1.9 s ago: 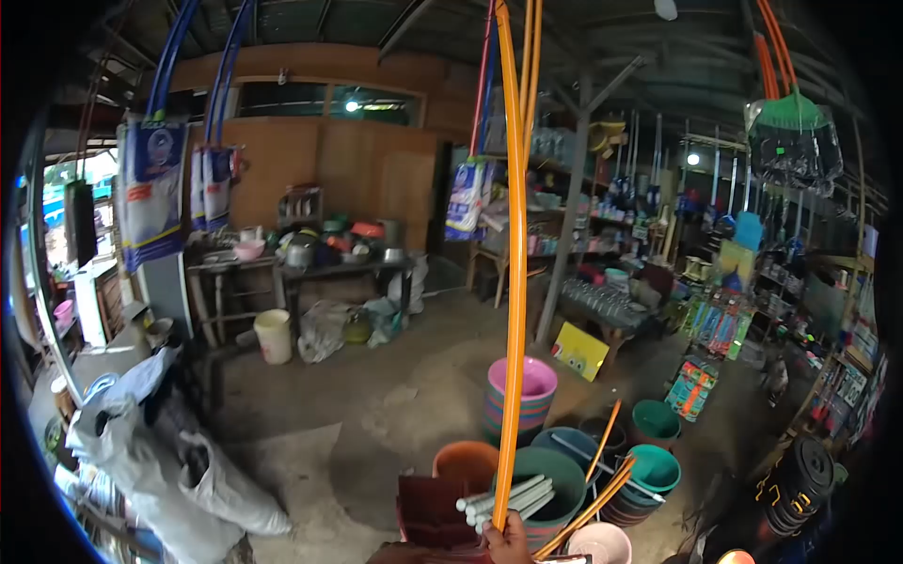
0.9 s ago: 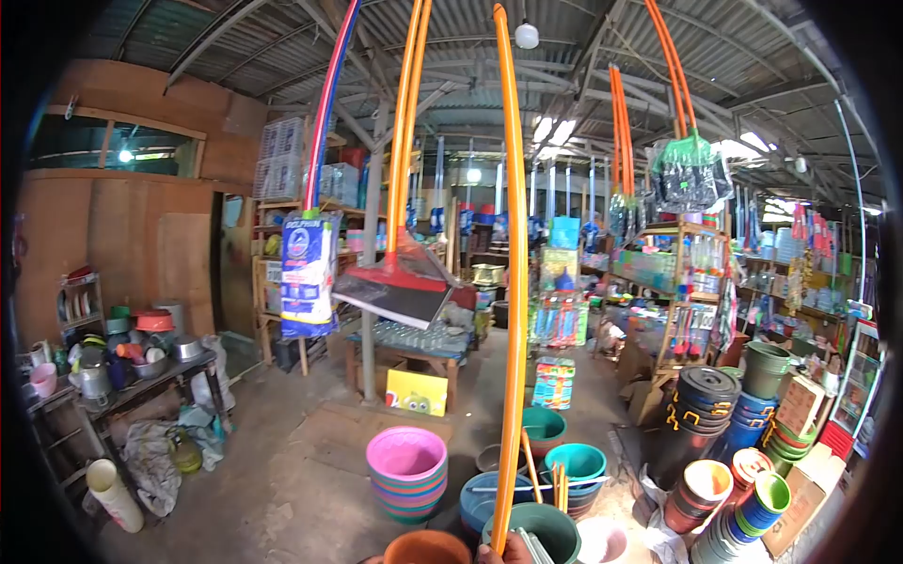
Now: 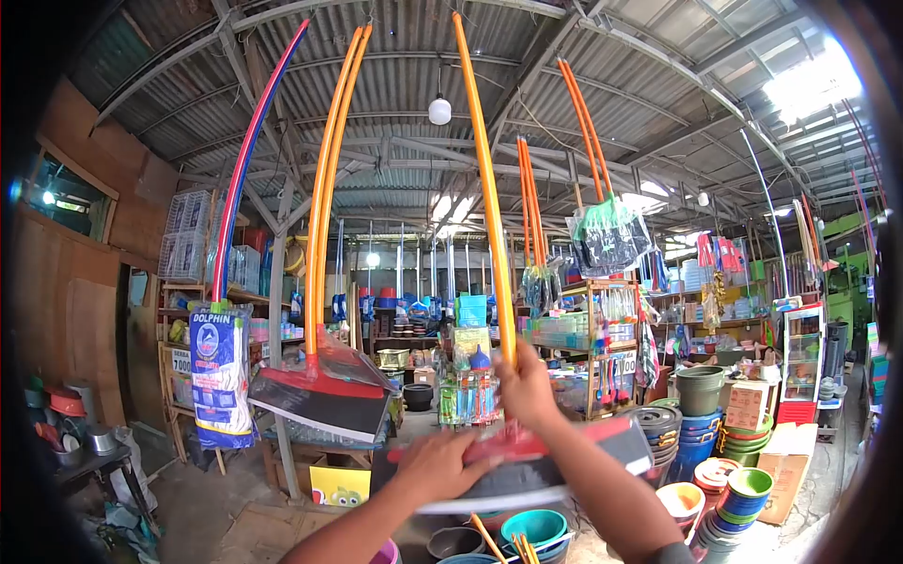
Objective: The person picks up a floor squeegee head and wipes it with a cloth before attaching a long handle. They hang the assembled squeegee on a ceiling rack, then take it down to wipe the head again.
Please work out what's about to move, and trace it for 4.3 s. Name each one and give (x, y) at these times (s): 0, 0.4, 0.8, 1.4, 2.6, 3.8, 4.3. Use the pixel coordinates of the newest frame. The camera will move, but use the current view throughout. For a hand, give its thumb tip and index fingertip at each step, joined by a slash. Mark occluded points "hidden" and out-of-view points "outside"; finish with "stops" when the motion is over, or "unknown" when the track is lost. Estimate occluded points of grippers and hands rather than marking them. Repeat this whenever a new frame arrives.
assembled squeegee with orange handle: (497, 247) (465, 170) (454, 131) (446, 114) (439, 117) (431, 108) (435, 106)
left hand: (499, 463)/(473, 445) (479, 338)/(459, 339) (471, 330)/(456, 280) (439, 313)/(453, 249) (449, 272)/(455, 230) (464, 278)/(471, 232) (465, 271)/(469, 226)
right hand: (495, 360)/(505, 343) (477, 255)/(507, 226) (479, 218)/(501, 183) (475, 197)/(497, 165) (481, 177)/(490, 160) (486, 175)/(498, 159) (490, 168)/(499, 152)

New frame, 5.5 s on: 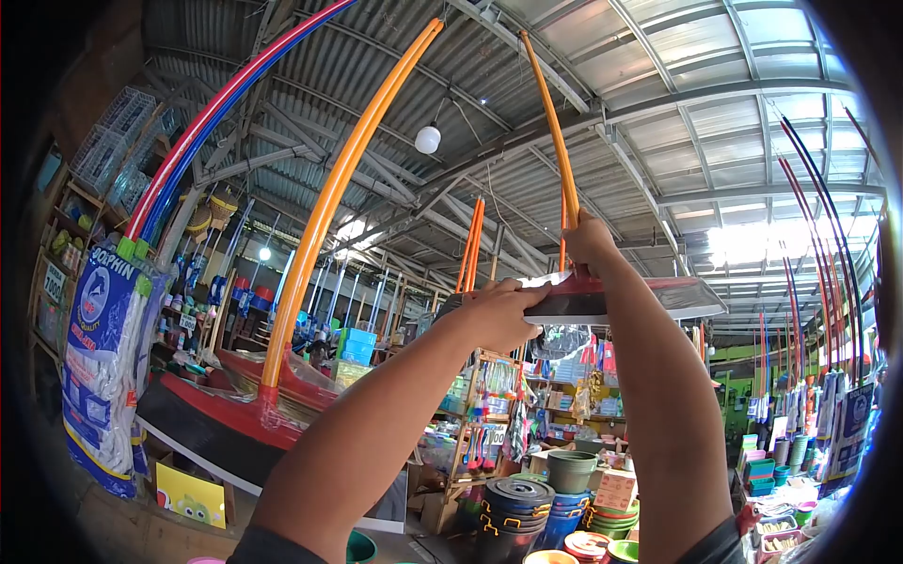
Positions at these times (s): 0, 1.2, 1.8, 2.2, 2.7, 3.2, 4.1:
assembled squeegee with orange handle: (562, 155) (542, 145) (551, 180) (561, 225) (578, 262) (577, 304) hidden
left hand: (534, 331)/(541, 285) (517, 336)/(526, 287) (520, 393)/(536, 336) (525, 482)/(538, 410) (530, 515)/(524, 436) (512, 545)/(515, 476) unknown
right hand: (568, 234)/(575, 223) (553, 237)/(563, 224) (559, 281)/(576, 251) (569, 346)/(585, 318) (568, 386)/(587, 355) (576, 458)/(594, 418) unknown

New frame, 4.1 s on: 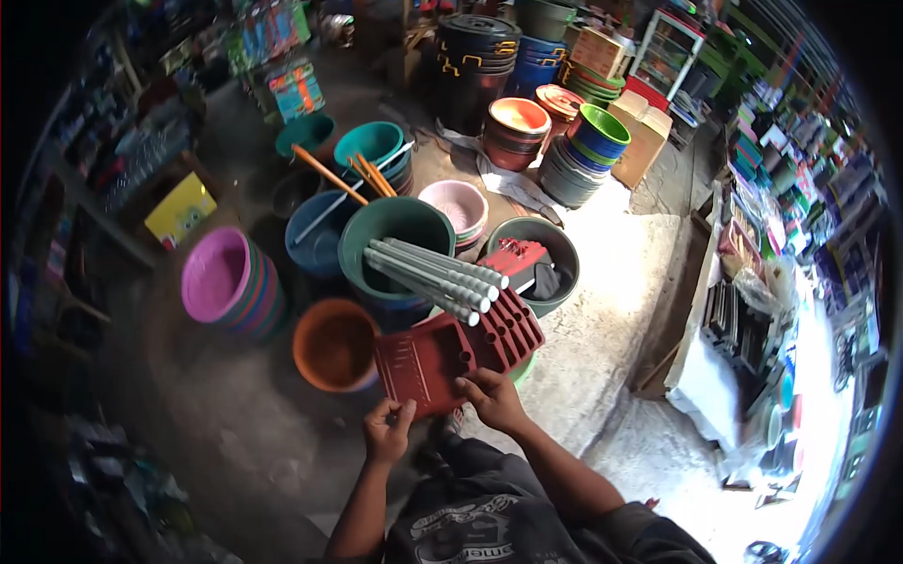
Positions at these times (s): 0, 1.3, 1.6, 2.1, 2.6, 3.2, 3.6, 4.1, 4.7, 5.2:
stack of dark red plastic trays: (459, 352) (685, 163) stops
red and black squeegee head: (514, 268) (514, 268) (514, 268) (514, 268) (514, 268) (514, 268) (517, 278) (532, 268) (606, 279) (634, 277)
dark gray cloth: (546, 279) (546, 279) (546, 279) (546, 279) (546, 279) (546, 279) (546, 279) (539, 284) (530, 290) (570, 248)
left hand: (411, 411)/(408, 403) (625, 313)/(612, 314) (616, 265)/(603, 259) (569, 237)/(559, 248) (547, 194)/(542, 207) (541, 245)/(541, 257) (529, 273)/(529, 295) (545, 262)/(541, 284) (618, 258)/(614, 264) (635, 259)/(635, 269)
right hand: (463, 382)/(464, 382) (646, 284)/(644, 283) (626, 233)/(625, 232) (556, 191)/(554, 191) (507, 167)/(504, 168) (516, 216)/(511, 217) (524, 259)/(516, 259) (532, 247)/(525, 248) (542, 282)/(536, 290) (569, 235)/(564, 237)

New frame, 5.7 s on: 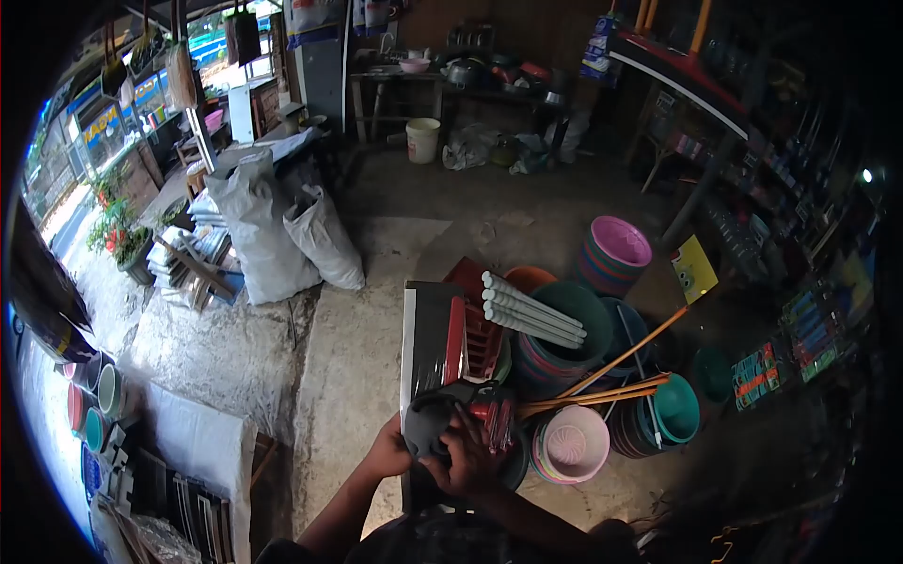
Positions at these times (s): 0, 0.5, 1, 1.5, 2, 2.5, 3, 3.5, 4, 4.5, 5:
red and black squeegee head: (433, 374) (481, 381) (484, 384) (459, 411) (403, 367) (400, 390) (376, 387) (363, 393) (406, 379) (442, 379) (431, 380)
dark gray cloth: (429, 427) (446, 425) (423, 433) (562, 330) (399, 426) (415, 451) (435, 433) (522, 439) (451, 476) (433, 466) (420, 443)
left hand: (432, 448)/(434, 422) (435, 471)/(446, 440) (429, 482)/(436, 462) (420, 475)/(430, 451) (413, 434)/(428, 399) (394, 412)/(422, 410) (367, 411)/(405, 398) (333, 402)/(366, 384) (378, 401)/(413, 375) (390, 410)/(433, 406) (412, 453)/(415, 417)
right hand: (426, 456)/(445, 436) (441, 438)/(473, 411) (427, 453)/(446, 410) (563, 330)/(584, 313) (409, 435)/(428, 394) (421, 461)/(417, 432) (442, 447)/(452, 417) (536, 433)/(523, 420) (445, 495)/(460, 458) (420, 492)/(433, 445) (415, 469)/(415, 434)

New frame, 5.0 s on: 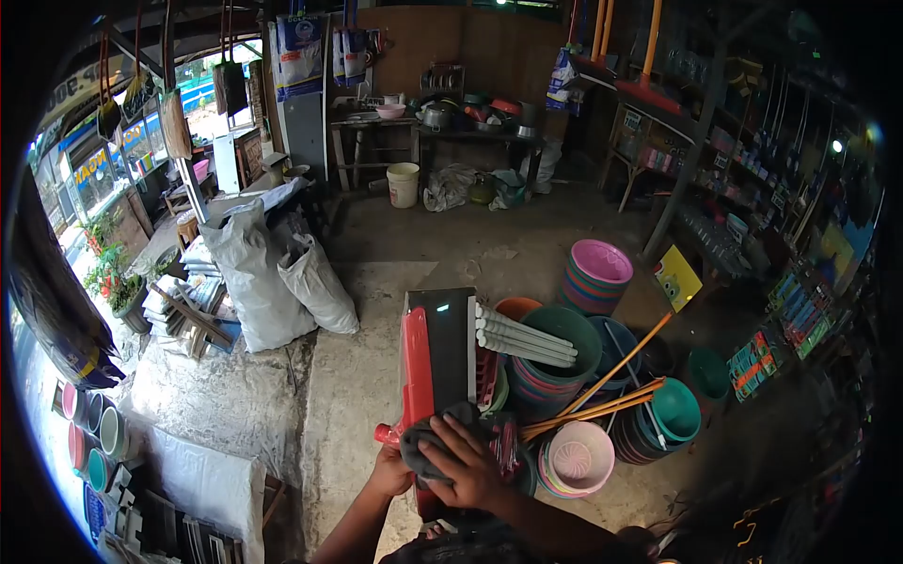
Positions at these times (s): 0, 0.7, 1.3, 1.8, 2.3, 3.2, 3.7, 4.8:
red and black squeegee head: (437, 395) (481, 408) (462, 433) (477, 430) (488, 416) (470, 394) (451, 418) (523, 434)
dark gray cloth: (435, 441) (444, 436) (494, 438) (556, 397) (468, 444) (474, 464) (493, 495) hidden
left hand: (426, 461)/(426, 428) (452, 482)/(450, 455) (443, 469)/(443, 448) (448, 464)/(452, 445) (460, 417)/(467, 414) (460, 399)/(464, 402) (442, 433)/(440, 432) (524, 436)/(517, 434)
right hand: (432, 470)/(430, 437) (453, 452)/(458, 419) (499, 437)/(516, 411) (549, 402)/(560, 383) (464, 449)/(470, 427) (482, 473)/(481, 459) (492, 480)/(502, 476) (567, 432)/(563, 438)

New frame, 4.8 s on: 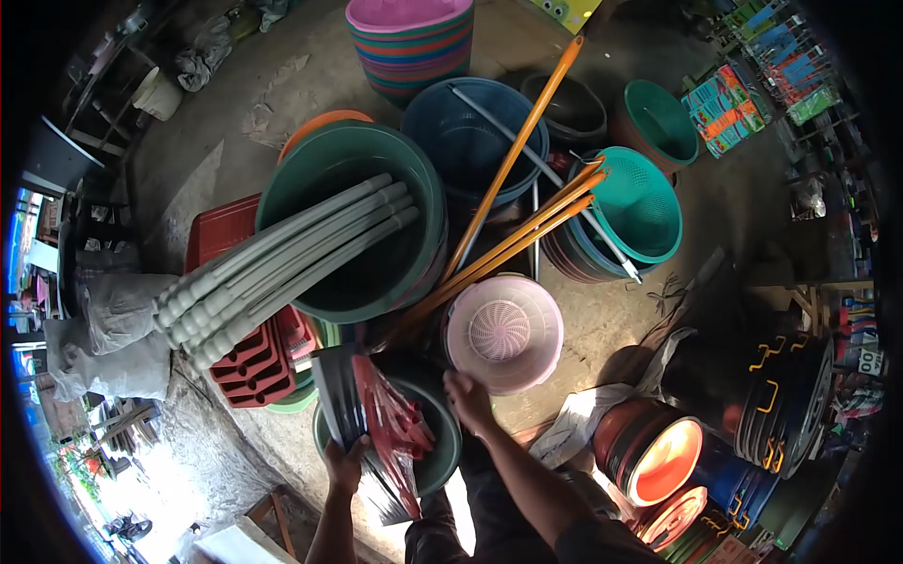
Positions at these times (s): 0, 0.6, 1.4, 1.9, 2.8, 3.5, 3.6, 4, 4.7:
red and black squeegee head: (367, 430) (409, 424) (399, 420) (338, 458) (290, 541) (285, 553) (287, 553) (293, 555) (277, 546)
long orange handle: (487, 268) (487, 268) (515, 236) (565, 234) outside hidden hidden outside hidden
left hand: (368, 440)/(360, 433) (411, 438)/(395, 437) (402, 435)/(387, 434) (341, 466)/(336, 462) (266, 538)/(274, 529) (267, 550)/(270, 541) (270, 550)/(271, 541) (275, 552)/(277, 543) (260, 548)/(260, 533)
right hand: (443, 379)/(444, 381) (468, 222)/(468, 215) (492, 256)/(495, 247) (623, 222)/(633, 210) unknown

